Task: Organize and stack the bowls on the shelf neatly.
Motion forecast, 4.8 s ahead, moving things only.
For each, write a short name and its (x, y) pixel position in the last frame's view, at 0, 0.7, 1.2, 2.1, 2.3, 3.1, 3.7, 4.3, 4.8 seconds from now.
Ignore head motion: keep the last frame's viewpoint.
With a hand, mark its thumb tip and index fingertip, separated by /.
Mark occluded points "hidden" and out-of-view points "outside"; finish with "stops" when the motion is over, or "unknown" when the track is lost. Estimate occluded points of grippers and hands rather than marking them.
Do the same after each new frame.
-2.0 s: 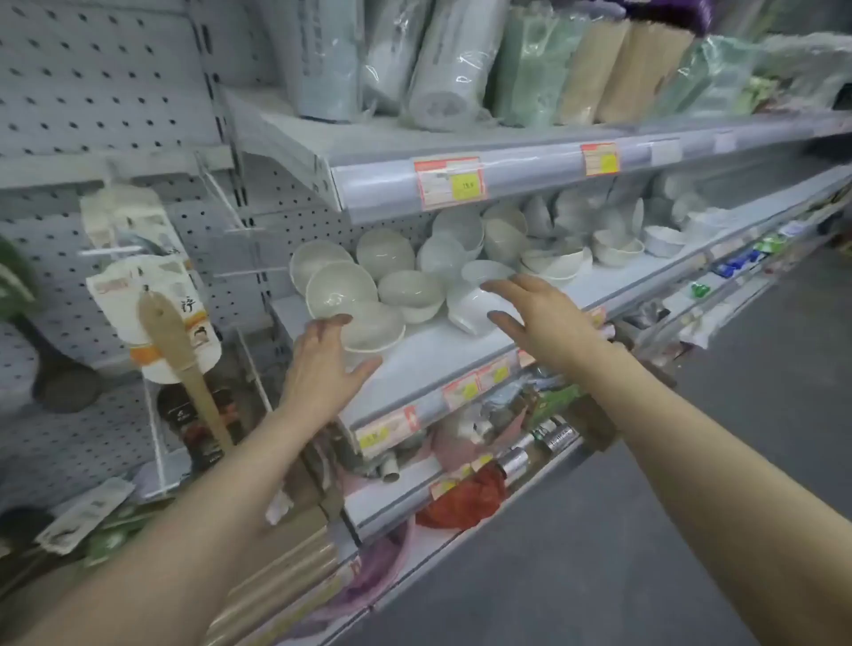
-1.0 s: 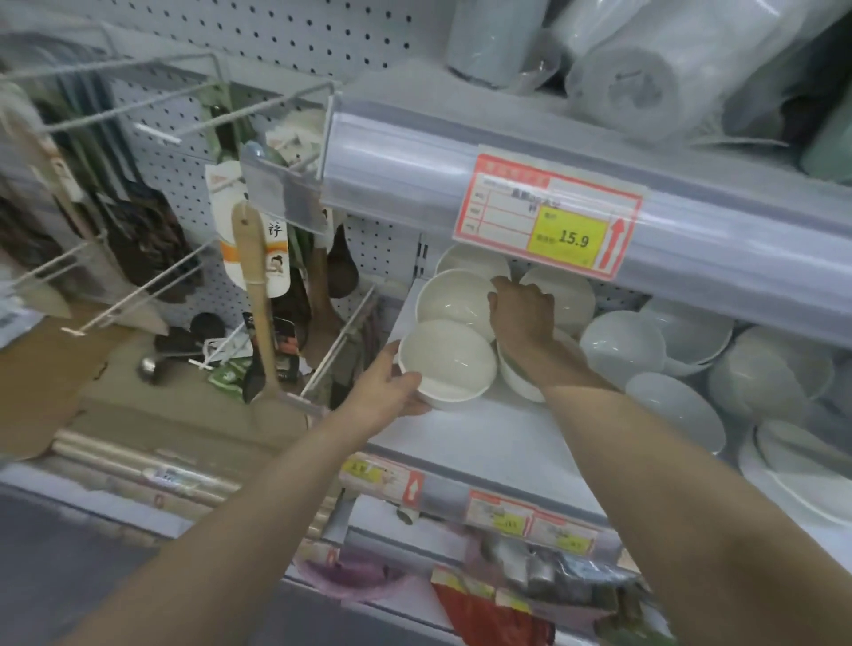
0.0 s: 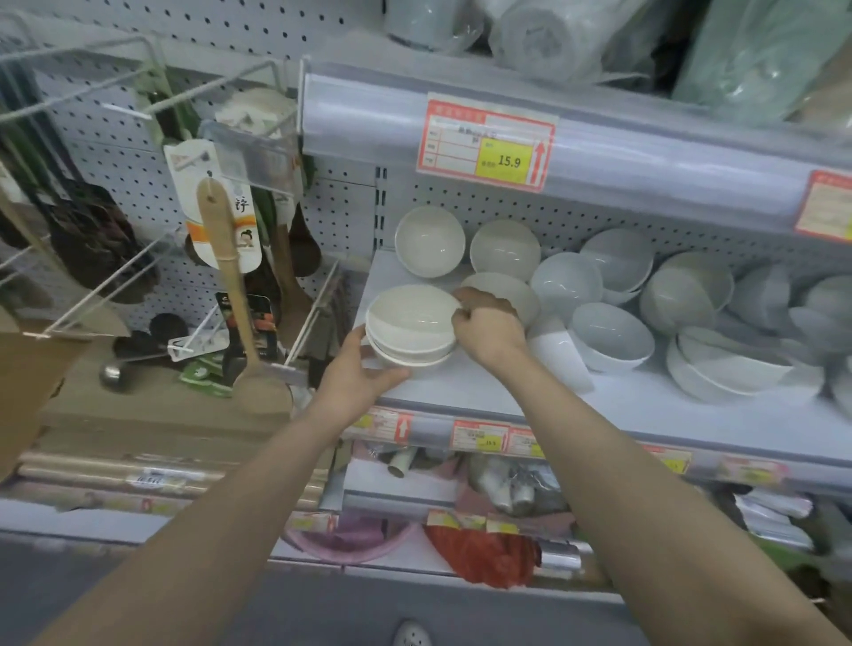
large white bowl: (560, 358) (560, 358) (552, 358) (619, 319) (608, 325) (552, 345) (558, 345) (548, 344) (549, 363)
large white bowl: (611, 337) (611, 337) (611, 337) (611, 337) (609, 359) (555, 379) (554, 376) (541, 377) (540, 379)
large white bowl: (566, 284) (566, 284) (566, 284) (566, 284) (566, 284) (566, 284) (566, 284) (600, 266) (566, 331)
left hand: (410, 368)/(371, 323) (413, 368)/(370, 317) (444, 398)/(400, 365) (615, 385)/(561, 337) (630, 376)/(593, 325) (587, 391)/(540, 338) (583, 386)/(531, 335) (565, 390)/(524, 335) (568, 392)/(524, 330)
right hand: (465, 312)/(456, 293) (590, 313)/(549, 293) (561, 313)/(553, 316) (669, 310)/(674, 314) (661, 314)/(666, 311) (592, 338)/(600, 336) (606, 284)/(599, 283) (645, 286)/(630, 297) (624, 336)/(613, 353)

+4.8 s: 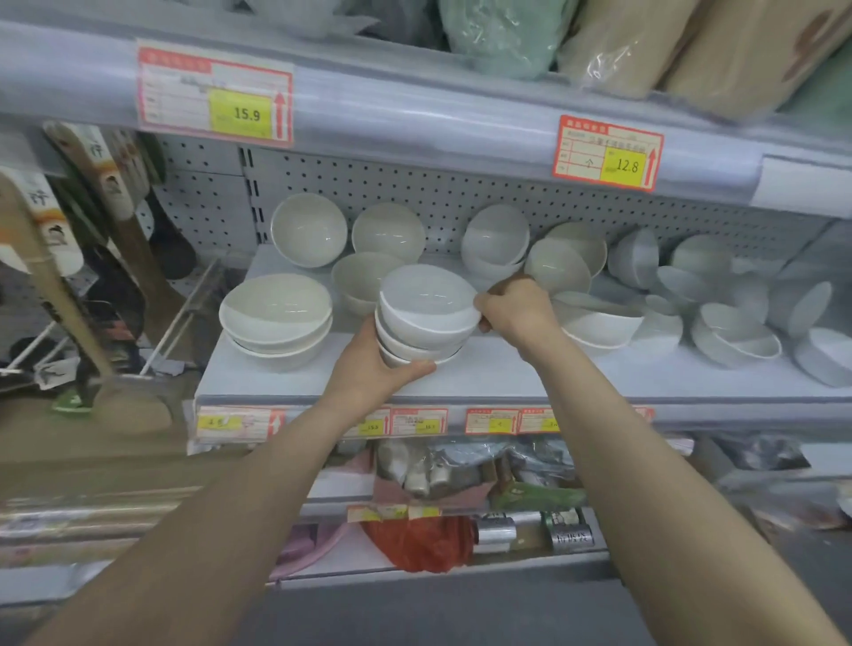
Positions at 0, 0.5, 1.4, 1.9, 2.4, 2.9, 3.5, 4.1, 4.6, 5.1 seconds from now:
large white bowl: (429, 305) (424, 309) (408, 309) stops
cream bowl: (654, 326) (654, 326) (654, 326) (654, 326) (654, 326) (654, 326) (658, 323) (675, 308) (645, 314) (648, 257)
left hand: (436, 365)/(397, 309) (432, 365)/(390, 314) (583, 368)/(526, 321) (609, 353)/(564, 306) (608, 355)/(556, 312) (613, 357)/(560, 320) (607, 373)/(579, 372) (618, 363)/(550, 328) (641, 349)/(565, 317) (642, 345)/(580, 312)
right hand: (485, 304)/(478, 322) (481, 299)/(475, 325) (640, 308)/(647, 322) (647, 303)/(643, 305) (632, 306)/(617, 300) (662, 325)/(641, 279) (668, 353)/(623, 288) (669, 327)/(678, 299) (667, 295)/(661, 290) (678, 257)/(663, 273)

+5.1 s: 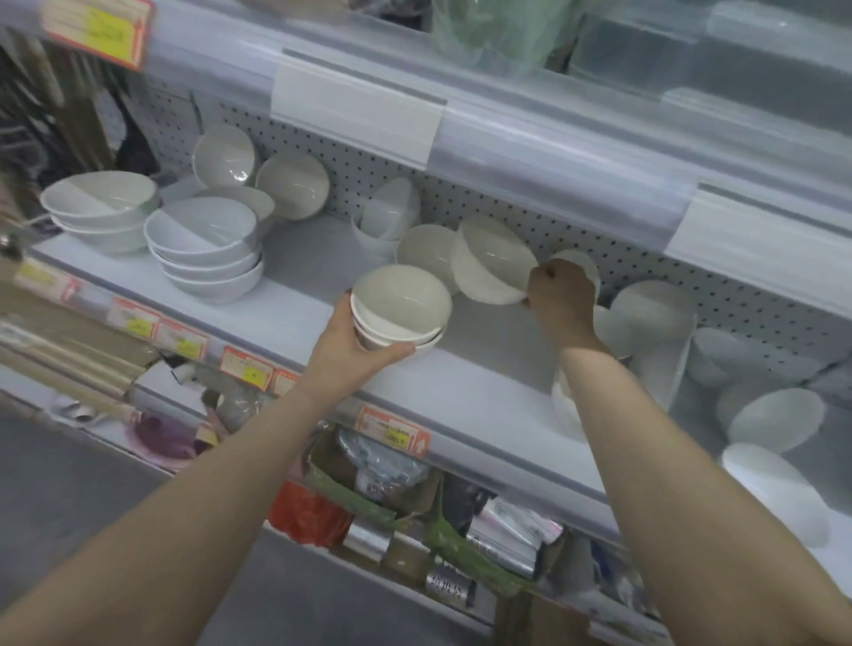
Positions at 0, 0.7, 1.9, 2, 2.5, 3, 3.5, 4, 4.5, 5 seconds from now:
cream bowl: (401, 302) (401, 302) (401, 302) (401, 302) (401, 302) (401, 302) (401, 302) (401, 302) (399, 316) (398, 329)
cream bowl: (494, 261) (412, 285) (412, 308) (412, 308) (412, 308) (412, 308) (412, 308) (412, 308) (412, 308) (394, 312)
cream bowl: (602, 393) (602, 393) (637, 307) (679, 310) (780, 359) (691, 322) (600, 355) (597, 400) (523, 314) (419, 270)
small cream bowl: hidden (603, 426) (603, 398) (602, 403) (602, 403) (580, 396) (499, 394) (504, 387) (596, 394) (596, 394)
left hand: (413, 347)/(371, 290) (408, 347)/(361, 282) (586, 391)/(565, 373) (585, 370)/(555, 348) (672, 368)/(633, 345) (537, 382)/(554, 353) (452, 392)/(463, 366) (456, 380)/(481, 350) (396, 291)/(405, 267) (413, 354)/(372, 295)
right hand: (540, 274)/(528, 291) (467, 281)/(462, 290) (693, 314)/(671, 322) (731, 319)/(707, 333) (849, 369)/(817, 364) (740, 333)/(715, 339) (656, 371)/(643, 378) (640, 358)/(639, 367) (585, 303)/(581, 332) (481, 256)/(472, 277)

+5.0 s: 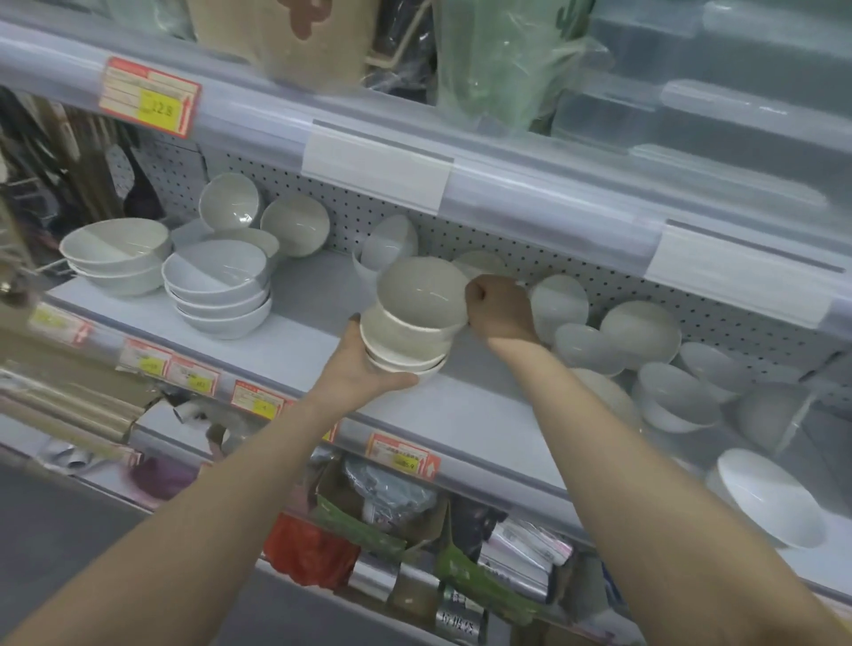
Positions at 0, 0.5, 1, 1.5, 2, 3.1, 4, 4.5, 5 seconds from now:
cream bowl: (422, 300) (407, 321) stops
small white bowl: (768, 498) (768, 498) (768, 498) (768, 498) (777, 501) (762, 519) (795, 518) (781, 513) (774, 512)
small white bowl: (772, 417) (772, 417) (772, 417) (772, 417) (794, 432) (770, 482) (785, 480) (774, 477) (776, 478)
small white bowl: (714, 370) (714, 370) (714, 370) (714, 370) (714, 370) (714, 370) (714, 370) (733, 384) outside
left hand: (419, 379)/(377, 325) (417, 372)/(377, 316) (420, 369)/(363, 388) (701, 447)/(686, 441) (791, 553)/(747, 472) (784, 548)/(720, 458) (810, 549)/(752, 449) (801, 536)/(727, 445) (792, 533)/(729, 448)
right hand: (478, 284)/(471, 304) (460, 310)/(459, 328) (602, 332)/(588, 319) outside/(835, 378) (839, 405)/(819, 397) (837, 503)/(848, 520) (772, 387)/(763, 411) (765, 404)/(744, 403) outside

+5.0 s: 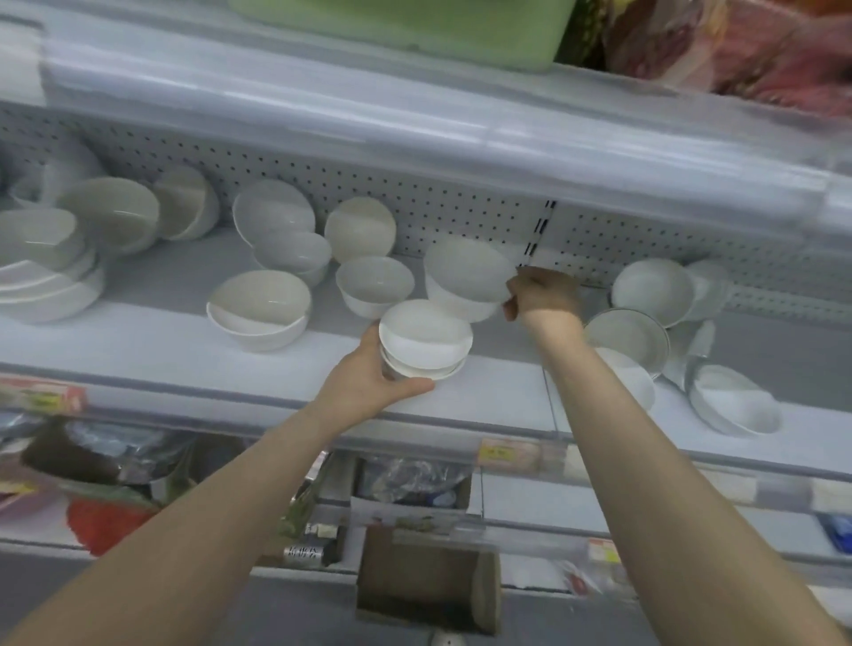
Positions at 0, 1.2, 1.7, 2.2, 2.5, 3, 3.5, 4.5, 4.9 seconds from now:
small cream bowl: (260, 309) (260, 309) (260, 309) (266, 303) (284, 314) (367, 327) (366, 324) (285, 317) (287, 319)
small white bowl: (423, 368) (499, 376) (485, 365) stops
small white bowl: (425, 336) (501, 359) (489, 351) stops
small white bowl: (469, 278) (508, 326) (491, 332) stops
small white bowl: (374, 285) (374, 285) (374, 285) (372, 285) (372, 262) (518, 284) (514, 315) (507, 313) (507, 313)
left hand: (430, 381)/(396, 319) (499, 383)/(466, 316) (283, 316)/(268, 268) (268, 334)/(256, 281) (281, 359)/(283, 288) (374, 372)/(357, 300) (372, 368)/(344, 295) (282, 362)/(266, 292) (275, 364)/(264, 293)
right hand: (518, 291)/(508, 305) (560, 325)/(553, 316) (389, 286)/(396, 257) (395, 297)/(396, 312) (401, 285)/(400, 290) (558, 311)/(551, 316) (552, 328)/(559, 331) (396, 257)/(403, 251) (382, 250)/(388, 259)

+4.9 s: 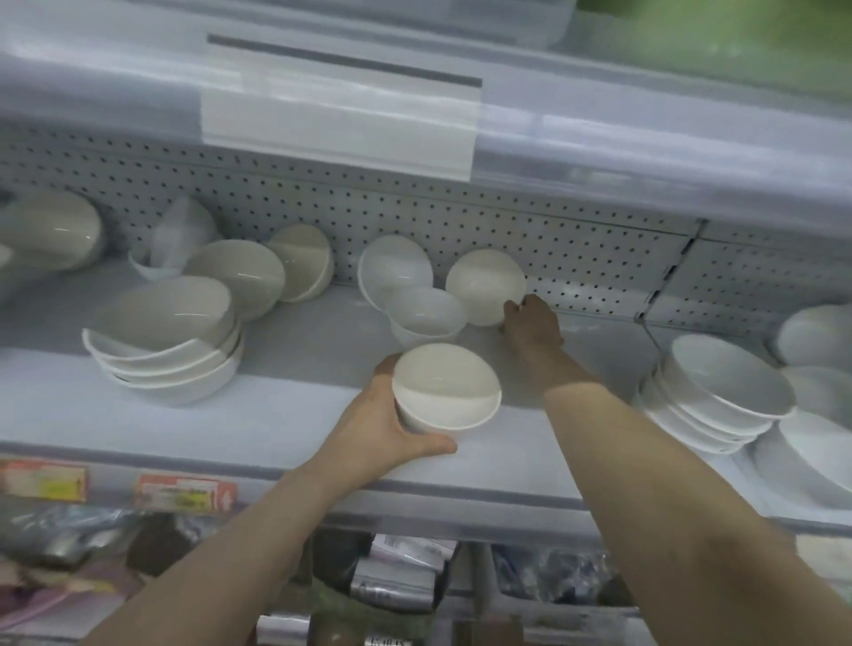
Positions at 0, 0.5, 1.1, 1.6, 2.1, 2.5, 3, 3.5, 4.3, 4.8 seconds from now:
small cream bowl: (446, 389) (428, 380) (376, 408) (355, 410) (356, 409) (350, 407) (339, 405) stops
small white bowl: (686, 432) (686, 432) (686, 432) (686, 432) (686, 432) (686, 432) (686, 432) (693, 443) (708, 448) (702, 447)
small white bowl: (698, 418) (698, 418) (698, 418) (698, 418) (698, 418) (698, 418) (701, 425) (705, 431) (719, 431) (713, 432)
small white bowl: (711, 404) (711, 404) (711, 404) (711, 404) (711, 404) (711, 404) (718, 411) (725, 419) (740, 417) (732, 418)
small white bowl: (728, 381) (728, 381) (728, 381) (728, 381) (728, 381) (728, 381) (728, 385) (728, 390) (739, 399) (730, 399)
small cream bowl: (486, 286) (526, 272) (385, 361) (350, 369) (350, 368) stops
small white bowl: (426, 314) (426, 314) (426, 314) (426, 314) (429, 317) (465, 326) (685, 364) (844, 361) (726, 362) (725, 362)
left hand: (457, 447)/(421, 361) (437, 432)/(401, 357) (393, 438)/(337, 366) (364, 435)/(305, 357) (364, 434)/(302, 358) (364, 426)/(291, 338) (524, 425)/(509, 334) (711, 458)/(655, 374) (737, 442)/(699, 368) (729, 443)/(682, 367)
right hand: (513, 305)/(513, 313) (555, 299)/(543, 305) (444, 368)/(413, 353) (435, 325)/(427, 322) (455, 331)/(445, 338) (511, 339)/(494, 355) (778, 389)/(762, 398) outside (787, 363)/(770, 371) (778, 352)/(763, 357)

